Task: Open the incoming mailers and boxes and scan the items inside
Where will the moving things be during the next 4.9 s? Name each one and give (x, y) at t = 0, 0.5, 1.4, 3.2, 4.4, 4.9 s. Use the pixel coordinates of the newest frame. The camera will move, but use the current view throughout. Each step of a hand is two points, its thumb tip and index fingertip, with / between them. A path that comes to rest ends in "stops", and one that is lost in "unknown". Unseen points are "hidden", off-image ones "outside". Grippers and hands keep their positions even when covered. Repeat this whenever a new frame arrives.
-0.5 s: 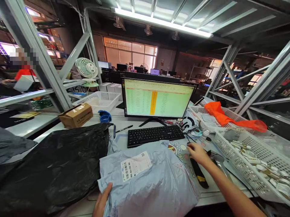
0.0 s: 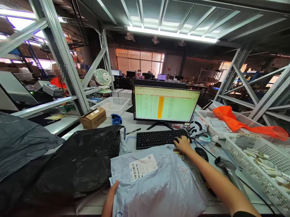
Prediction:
light blue plastic mailer: hidden (175, 198) (183, 204) (184, 189) (173, 196) outside
black and yellow utility knife: (208, 186) (215, 183) (228, 178) (200, 196) (222, 177) (211, 167)
right hand: (175, 142)/(177, 139) (208, 163)/(206, 159) (218, 167)/(219, 164) (197, 204)/(188, 199) (216, 179)/(210, 172) (213, 170)/(212, 164)

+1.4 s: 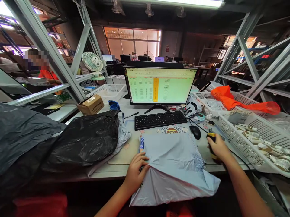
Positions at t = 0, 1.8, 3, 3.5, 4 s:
light blue plastic mailer: (172, 166) (173, 154) (163, 160) (155, 177) (153, 177)
black and yellow utility knife: (213, 146) (183, 157) (207, 146) (200, 140) (203, 146)
right hand: (206, 139)/(207, 138) (182, 163)/(175, 161) (203, 148)/(199, 143) (202, 142)/(202, 138) (163, 208)/(162, 209)

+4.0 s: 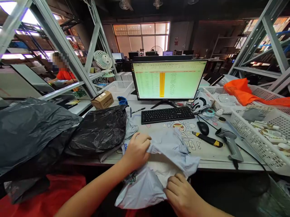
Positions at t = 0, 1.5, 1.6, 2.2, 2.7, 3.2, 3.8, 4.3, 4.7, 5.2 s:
light blue plastic mailer: (156, 166) (157, 155) (154, 153) (162, 155) (153, 164) (171, 158) (170, 156) (169, 156) (173, 176) (175, 173)
white padded wrap: (162, 168) (162, 161) (160, 152) (153, 129) (143, 137) (169, 117) (176, 111) (177, 115) (175, 121) (177, 127)
left hand: (147, 150)/(151, 150) (160, 201)/(152, 204) (148, 189)/(143, 198) (129, 136)/(122, 124) (129, 139)/(128, 143) (145, 143)/(149, 129) (145, 143)/(148, 129) (151, 154)/(156, 141) (165, 160)/(167, 144) (184, 160)/(187, 135)
right hand: (166, 195)/(164, 195) (177, 156)/(178, 162) (172, 143)/(176, 149) (174, 119)/(179, 126) (161, 141)/(156, 126) (186, 97)/(194, 110) (200, 81)/(198, 91) (205, 86)/(201, 88) (202, 95)/(195, 99) (189, 151)/(190, 137)

